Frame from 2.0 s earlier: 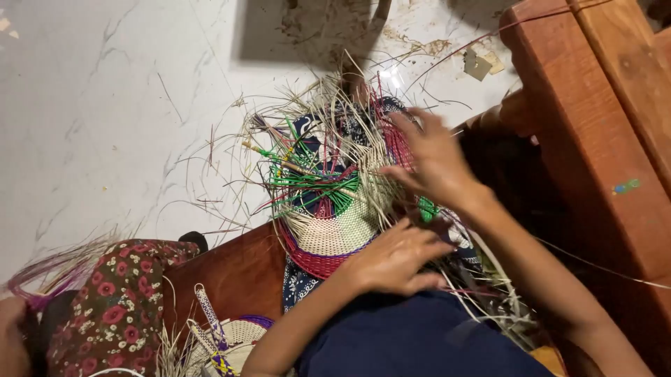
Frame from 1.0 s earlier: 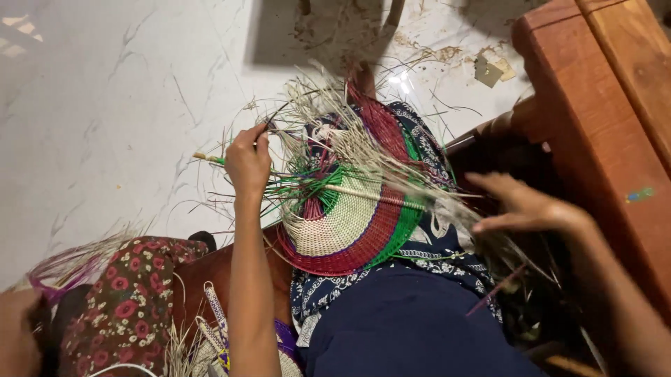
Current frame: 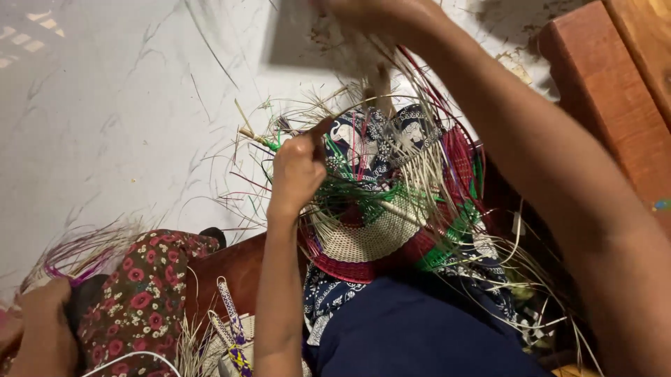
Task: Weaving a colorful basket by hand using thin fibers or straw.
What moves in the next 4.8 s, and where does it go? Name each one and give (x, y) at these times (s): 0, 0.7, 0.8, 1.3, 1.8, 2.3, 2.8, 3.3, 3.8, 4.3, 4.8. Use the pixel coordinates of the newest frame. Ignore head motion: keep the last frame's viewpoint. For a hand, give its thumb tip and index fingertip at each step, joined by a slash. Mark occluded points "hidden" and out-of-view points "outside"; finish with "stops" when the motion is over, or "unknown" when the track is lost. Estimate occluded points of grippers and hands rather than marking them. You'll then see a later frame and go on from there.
left hand: (312, 154)/(319, 158) (318, 154)/(334, 125) (321, 154)/(338, 124) (320, 157)/(336, 123) (317, 155)/(326, 123) (321, 148)/(317, 116) (353, 167)/(351, 156) (345, 167)/(346, 160) (380, 179)/(376, 176) (372, 181)/(366, 184) (376, 192)/(365, 190)
right hand: (313, 2)/(341, 4) (396, 135)/(387, 132) (375, 159)/(370, 154) (374, 156)/(376, 169) (432, 113)/(428, 111) (448, 126)/(436, 115) (449, 130)/(442, 122) stops

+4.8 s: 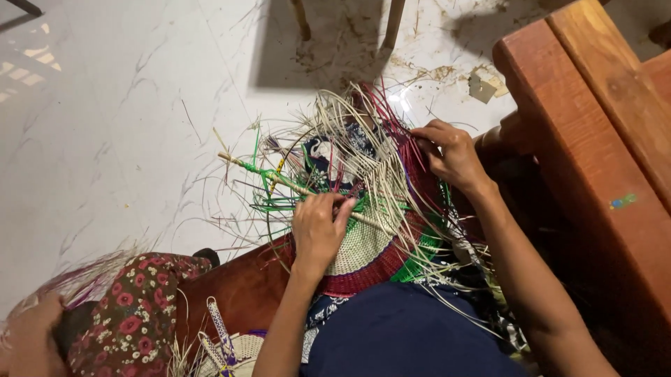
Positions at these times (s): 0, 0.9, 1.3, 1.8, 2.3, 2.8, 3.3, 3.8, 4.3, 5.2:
left hand: (352, 205)/(343, 204) (341, 203)/(342, 203) (334, 207)/(333, 209) (336, 206)/(328, 207) (334, 210)/(333, 213) (327, 213)/(328, 222) (328, 215)/(329, 223) (331, 213)/(330, 221) (320, 210)/(320, 217) (329, 215)/(327, 223)
right hand: (421, 143)/(411, 137) (424, 146)/(416, 140) (424, 145)/(414, 140) (427, 147)/(418, 139) (425, 147)/(418, 132) (421, 145)/(414, 131) (400, 155)/(401, 152) (411, 137)/(412, 119) (448, 149)/(442, 146) (411, 136)/(410, 137)

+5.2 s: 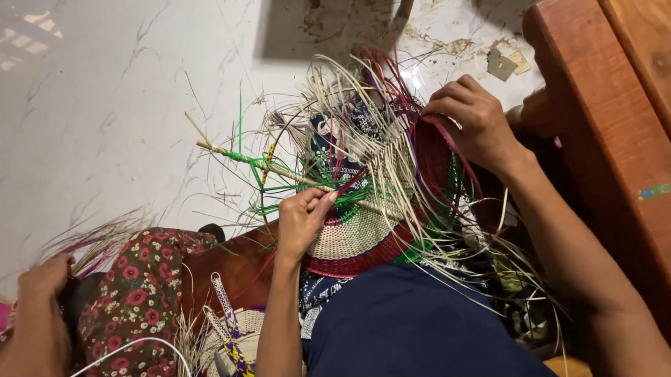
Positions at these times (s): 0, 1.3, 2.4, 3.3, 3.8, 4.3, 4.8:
left hand: (335, 195)/(333, 203) (332, 204)/(330, 215) (303, 208)/(303, 190) (427, 120)/(419, 113) (407, 112)/(414, 105) (421, 125)/(416, 121) (423, 111)/(421, 105)
right hand: (426, 113)/(425, 114) (440, 123)/(438, 123) (432, 111)/(432, 111) (434, 109)/(432, 109) (434, 111)/(432, 112) (552, 19)/(591, 11) (496, 75)/(485, 45)

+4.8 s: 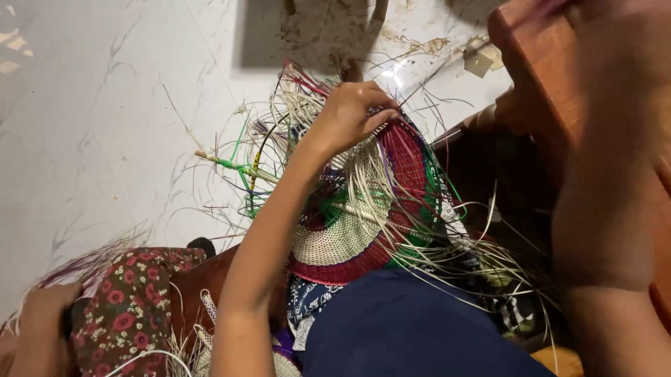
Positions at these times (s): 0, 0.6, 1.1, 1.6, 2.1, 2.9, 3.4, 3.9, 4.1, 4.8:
left hand: (398, 117)/(395, 111) (387, 117)/(379, 116) (390, 120)/(386, 122) (391, 102)/(390, 103) (377, 122)/(371, 122) (392, 107)/(391, 108) (384, 107)/(379, 102) (385, 129)/(376, 131) (377, 189)/(371, 188) (300, 196)/(298, 192)
right hand: (462, 82)/(449, 53) (401, 126)/(386, 113) (389, 125)/(387, 108) (485, 86)/(505, 74) (393, 124)/(380, 113) (548, 75)/(546, 43) (396, 124)/(380, 119) (395, 123)/(378, 113) (402, 119)/(388, 110) (400, 120)/(386, 112)

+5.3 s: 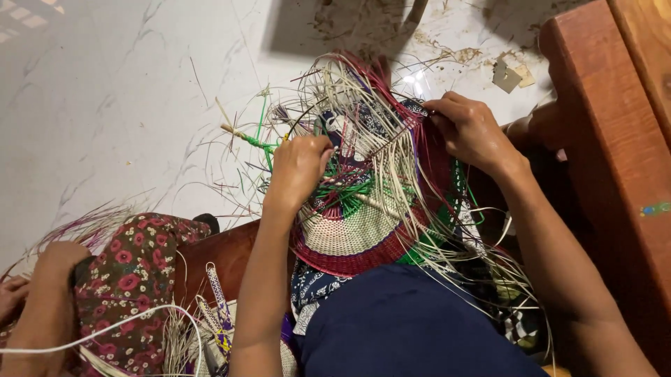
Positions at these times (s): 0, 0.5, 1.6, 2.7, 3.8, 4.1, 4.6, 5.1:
left hand: (331, 155)/(328, 156) (368, 160)/(362, 158) (303, 143)/(303, 145) (332, 154)/(319, 148) (333, 147)/(331, 145) (333, 152)/(328, 142) (343, 142)/(336, 146) (342, 156)/(339, 149)
right hand: (437, 118)/(422, 108) (435, 117)/(421, 108) (445, 120)/(433, 111) (442, 120)/(431, 111) (443, 120)/(432, 111) (440, 119)/(427, 110) (439, 119)/(427, 110) (425, 114)/(409, 104)

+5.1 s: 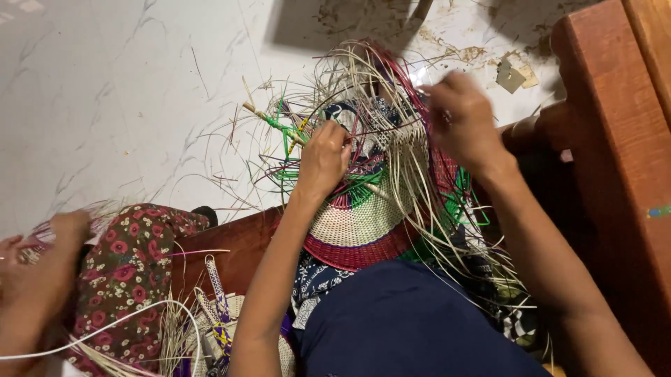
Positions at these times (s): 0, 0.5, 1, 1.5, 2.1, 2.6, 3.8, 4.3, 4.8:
left hand: (346, 151)/(344, 144) (347, 154)/(348, 140) (359, 156)/(357, 150) (372, 158)/(366, 157) (369, 171)/(361, 173) (366, 173)/(358, 176) (328, 200)/(320, 206) (373, 162)/(368, 164) (382, 162)/(373, 164)
right hand: (433, 110)/(418, 99) (380, 140)/(376, 145) (385, 143)/(383, 147) (394, 141)/(386, 136) (435, 114)/(433, 109) (440, 115)/(435, 92) (432, 133)/(429, 125) (390, 167)/(383, 165) (393, 141)/(391, 146)

